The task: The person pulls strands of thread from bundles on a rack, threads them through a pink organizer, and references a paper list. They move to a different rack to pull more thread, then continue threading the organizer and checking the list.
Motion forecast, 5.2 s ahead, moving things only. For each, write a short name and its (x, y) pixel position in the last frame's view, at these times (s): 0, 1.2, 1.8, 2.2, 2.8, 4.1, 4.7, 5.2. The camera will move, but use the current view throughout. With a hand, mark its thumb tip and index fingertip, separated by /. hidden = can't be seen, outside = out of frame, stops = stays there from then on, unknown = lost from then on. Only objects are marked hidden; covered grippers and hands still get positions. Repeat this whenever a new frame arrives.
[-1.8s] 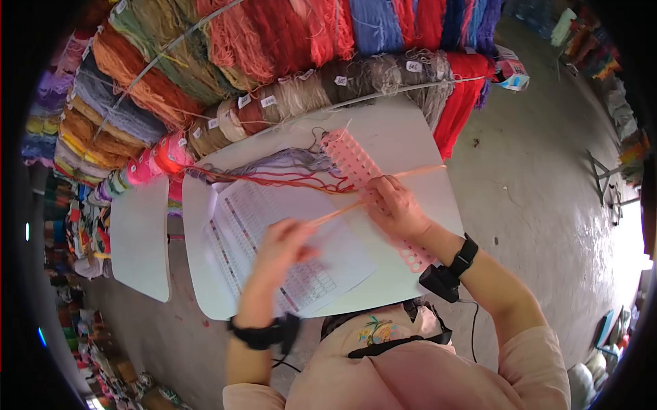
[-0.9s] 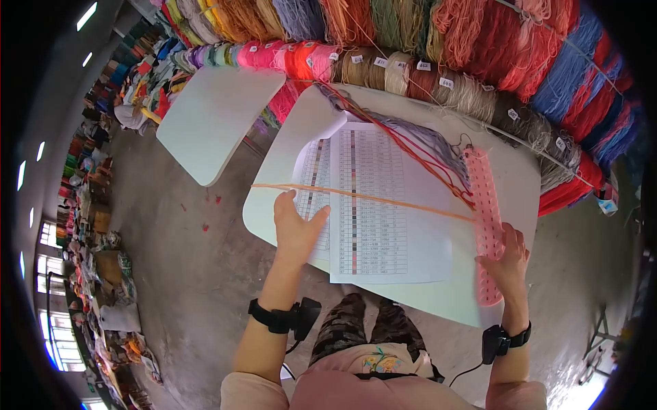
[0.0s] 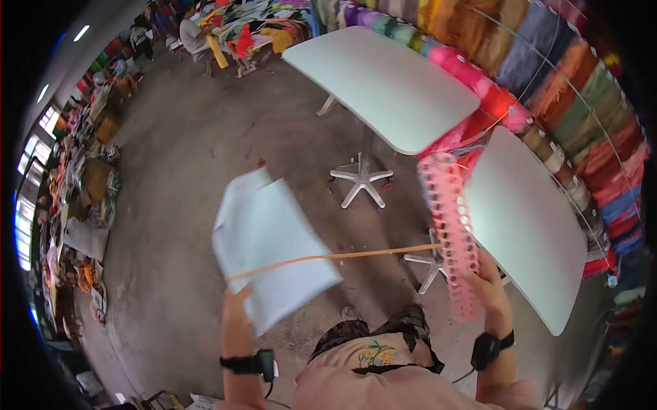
stack of printed paper lists: (273, 246) (181, 88) (247, 23) (276, 10) (286, 14) hidden hidden hidden
pink organizer with threads attached: (453, 236) (244, 67) (258, 13) (277, 1) outside hidden hidden hidden
left hand: (252, 288)/(251, 278) (163, 95)/(166, 94) (229, 21)/(232, 22) (258, 7)/(261, 8) (277, 11)/(278, 13) outside outside outside
right hand: (461, 270)/(462, 254) (247, 69)/(244, 70) (260, 8)/(258, 13) outside/(280, 1) outside outside outside outside

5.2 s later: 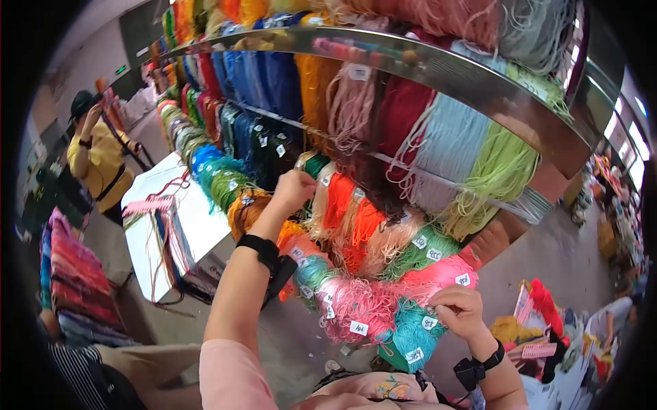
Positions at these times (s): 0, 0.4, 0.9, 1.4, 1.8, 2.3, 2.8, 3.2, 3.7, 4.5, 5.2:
cream thread strand: hidden hidden hidden hidden hidden (315, 189) (297, 188) (222, 279) (294, 350) (569, 374) (607, 320)
left hand: (310, 189)/(310, 187) (317, 185)/(315, 184) (306, 176)/(307, 177) (312, 178)/(311, 181) (313, 184)/(311, 185) (313, 176)/(312, 180) (291, 175)/(291, 177) (172, 333)/(173, 339) (320, 391)/(321, 389) (568, 370)/(566, 371) (584, 314)/(582, 317)
right hand: (437, 308)/(434, 304) (438, 305)/(436, 303) (439, 307)/(438, 304) (437, 294)/(430, 287) (330, 198)/(321, 183) (347, 209)/(327, 180) (344, 203)/(326, 176) (345, 203)/(326, 176) (352, 363)/(343, 356) (569, 380)/(566, 382) (624, 320)/(622, 321)

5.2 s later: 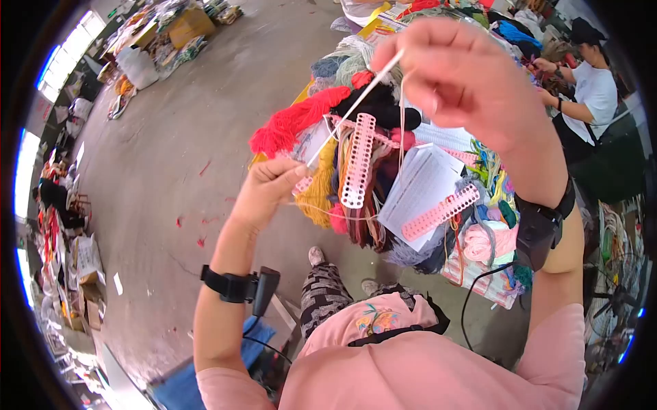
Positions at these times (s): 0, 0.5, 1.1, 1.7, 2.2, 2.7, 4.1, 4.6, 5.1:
pink organizer with threads attached: (441, 212) (441, 212) (441, 212) (441, 212) (441, 212) (441, 212) (441, 212) (437, 187) (378, 154)
cream thread strand: (354, 108) (402, 128) (426, 98) (378, 83) (387, 129) (378, 151) hidden hidden hidden
left hand: (302, 169)/(308, 172) (313, 171)/(315, 173) (408, 91)/(406, 94) (376, 75)/(377, 81) (364, 105)/(365, 110) (345, 145)/(344, 150) (349, 170)/(340, 173) (419, 161)/(419, 165) (372, 148)/(367, 138)
right hand: (420, 50)/(414, 61) (530, 78)/(527, 81) (447, 111)/(447, 110) (398, 72)/(380, 75) (433, 139)/(430, 138) (386, 152)/(387, 153) (480, 233)/(481, 233) (447, 189)/(445, 191) (483, 168)/(480, 167)

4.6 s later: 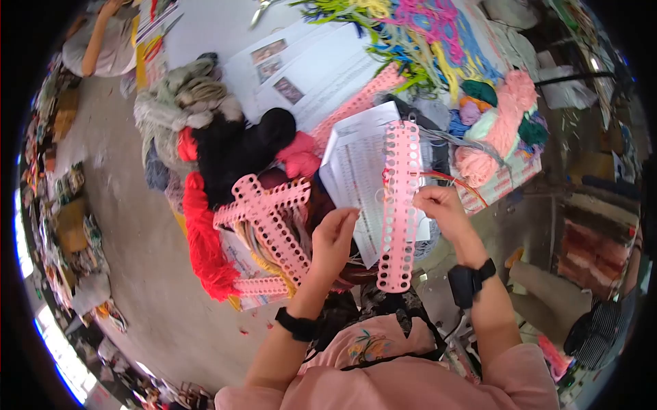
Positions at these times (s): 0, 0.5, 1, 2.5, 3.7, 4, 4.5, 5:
pink organizer with threads attached: (399, 205) (304, 260) (301, 244) (293, 239) (302, 237) (298, 249) (316, 237) (316, 240)
empty pink organizer: (273, 230) (273, 230) (273, 230) (273, 230) (273, 230) (273, 230) (279, 237) (239, 263)
cream thread strand: hidden hidden (300, 236) (287, 258) (226, 279) (246, 270) (246, 274) (244, 284)
light orange thread strand: hidden (366, 249) hidden (387, 237) (387, 237) (390, 247) (408, 247) (411, 252)
left hand: (352, 219)/(355, 214) (295, 277)/(274, 250) (300, 267)/(294, 258) (284, 261)/(290, 253) (272, 258)/(269, 257) (251, 264)/(249, 262) (261, 219)/(251, 216) (216, 253)/(214, 247)
right hand: (414, 202)/(414, 204) (448, 145)/(438, 141) (314, 228)/(315, 227) (303, 254)/(306, 251) (312, 243)/(315, 241) (308, 250)/(310, 250) (333, 241)/(328, 238) (333, 244)/(330, 242)

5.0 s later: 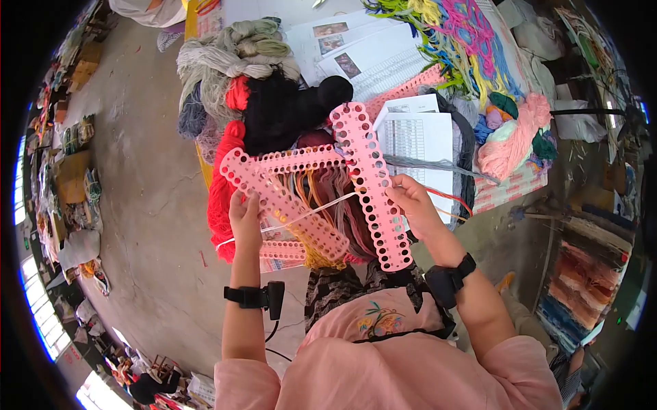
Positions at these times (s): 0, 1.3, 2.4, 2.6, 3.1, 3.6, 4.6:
stack of printed paper lists: (418, 152) (418, 152) (418, 152) (418, 152) (431, 164) (412, 244) outside
pink organizer with threads attached: (372, 187) (375, 199) (485, 177) (575, 200) (539, 202) (502, 166) (122, 383)
empty pink organizer: (284, 203) (316, 204) (319, 203) (327, 196) (327, 196) hidden hidden
cream thread strand: (289, 221) (291, 226) (406, 179) (449, 179) (492, 187) hidden hidden
light orange thread strand: (448, 213) hidden (465, 174) (547, 185) hidden hidden hidden
left hand: (257, 193)/(254, 187) (297, 189)/(300, 185) (296, 189)/(298, 185) (296, 191)/(287, 180) (389, 175)/(381, 171) (323, 234)/(325, 211) (193, 406)/(188, 398)
right hand: (388, 191)/(385, 189) (400, 197)/(396, 194) (505, 184)/(502, 180) (578, 213)/(575, 205) (537, 218)/(536, 213) (491, 176)/(484, 157) (153, 383)/(154, 377)

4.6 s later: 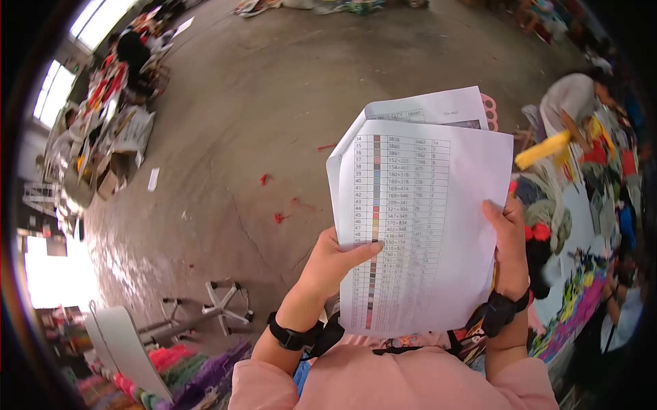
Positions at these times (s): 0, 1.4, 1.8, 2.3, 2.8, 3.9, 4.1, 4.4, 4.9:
stack of printed paper lists: (421, 223) (98, 277) (113, 319) (138, 335) (136, 336) (147, 351) stops
pink organizer with threads attached: (490, 113) (142, 146) (79, 220) hidden (120, 339) stops
left hand: (385, 248)/(386, 231) (98, 289)/(100, 289) (107, 325)/(110, 328) (132, 344)/(137, 349) (131, 332)/(128, 340) (123, 377)/(124, 380) outside unknown
right hand: (490, 205)/(479, 201) (131, 146)/(127, 142) (72, 226)/(68, 227) unknown

